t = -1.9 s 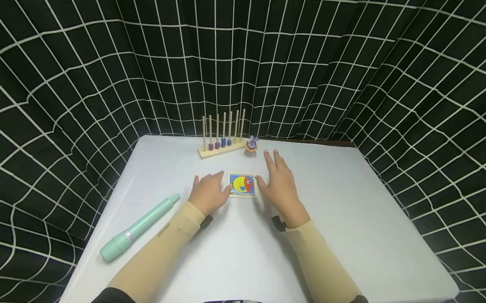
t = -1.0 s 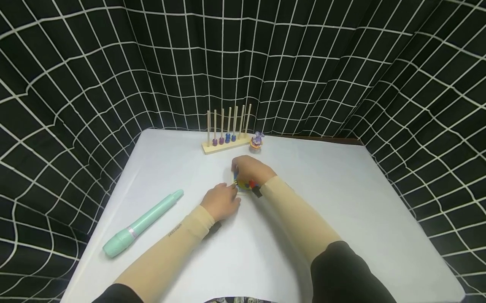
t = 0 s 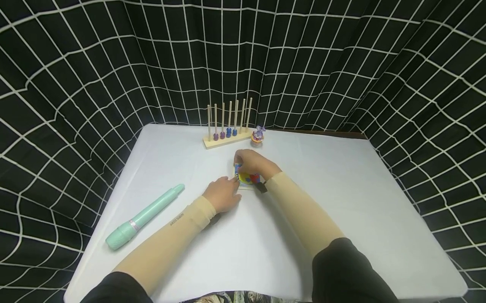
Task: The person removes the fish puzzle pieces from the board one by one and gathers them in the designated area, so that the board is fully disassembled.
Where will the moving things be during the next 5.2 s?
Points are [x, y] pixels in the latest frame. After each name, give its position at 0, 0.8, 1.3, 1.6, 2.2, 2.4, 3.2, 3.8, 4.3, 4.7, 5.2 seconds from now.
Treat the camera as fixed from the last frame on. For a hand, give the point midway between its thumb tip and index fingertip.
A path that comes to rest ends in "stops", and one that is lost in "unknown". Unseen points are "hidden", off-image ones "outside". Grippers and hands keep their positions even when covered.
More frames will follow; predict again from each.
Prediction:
blue corner puzzle piece: [238, 168] [269, 170] stops
blue and yellow fish-back puzzle piece: [248, 170] [248, 170] [248, 170] [246, 170] [246, 169] [246, 169] [259, 161] [282, 169] [278, 169] hidden hidden
right hand: [243, 168] [276, 166] [272, 162] [249, 169] [247, 171] [248, 169] [265, 158] [288, 166] [285, 166] [261, 169] [257, 174]

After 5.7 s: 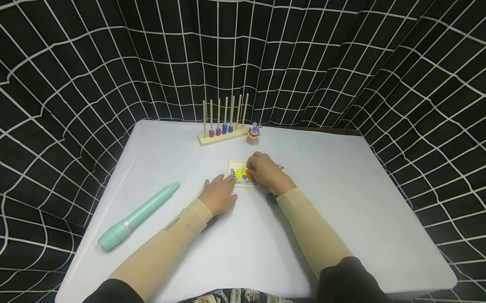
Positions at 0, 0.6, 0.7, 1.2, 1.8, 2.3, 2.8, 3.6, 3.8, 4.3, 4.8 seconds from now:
blue and red fish-eye puzzle piece: [251, 167] [252, 165] [253, 165] [291, 166] stops
striped fish-tail puzzle piece: [234, 172] [234, 172] [234, 172] [234, 172] [234, 172] [234, 172] [234, 172] [234, 173] [234, 173] [234, 172] [242, 161]
right hand: [253, 171] [255, 165] [258, 163] [297, 161] [298, 165] [293, 162] [239, 171] [238, 172] [238, 173] [241, 172] [252, 159]

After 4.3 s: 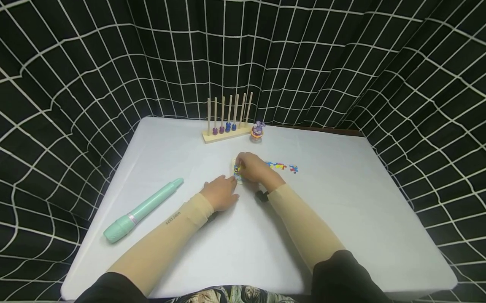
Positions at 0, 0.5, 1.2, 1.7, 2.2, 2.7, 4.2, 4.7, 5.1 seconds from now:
striped fish-tail puzzle piece: [237, 169] [245, 159] [269, 174] [268, 175] hidden hidden [267, 175] stops
yellow fish-body puzzle piece: [246, 171] [246, 171] [246, 171] [246, 171] [245, 170] [246, 168] [280, 175] hidden hidden
right hand: [243, 169] [254, 157] [276, 172] [275, 171] [251, 171] [251, 169] [289, 172] [263, 169] [255, 172]

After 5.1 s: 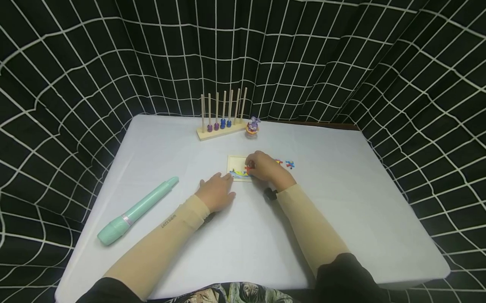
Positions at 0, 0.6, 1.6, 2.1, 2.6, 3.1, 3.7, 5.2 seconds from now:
red fish-mouth puzzle piece: [249, 167] [250, 167] [289, 172] stops
blue corner puzzle piece with lettering: [234, 174] [234, 174] [234, 174] [234, 174] [233, 174] [234, 171] [267, 175] hidden
right hand: [251, 169] [255, 164] [294, 171] [278, 162] [238, 174] [240, 171] [274, 172] [246, 173]

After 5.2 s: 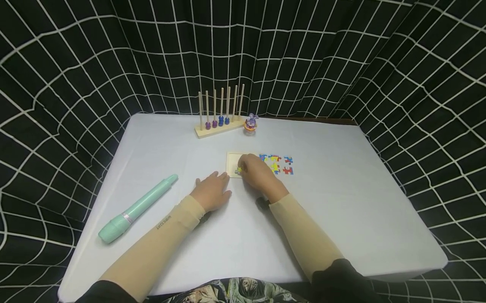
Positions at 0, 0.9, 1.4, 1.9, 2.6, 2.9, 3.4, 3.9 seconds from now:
yellow and blue fish-belly puzzle piece: [240, 170] [278, 170] [275, 178] hidden hidden hidden [277, 180] [277, 180]
blue corner puzzle piece with red patch: [250, 171] [250, 171] [250, 171] [250, 171] [251, 169] [251, 169] [293, 174] [292, 180]
right hand: [245, 170] [285, 169] [281, 179] [258, 169] [253, 174] [256, 171] [299, 171] [297, 179]

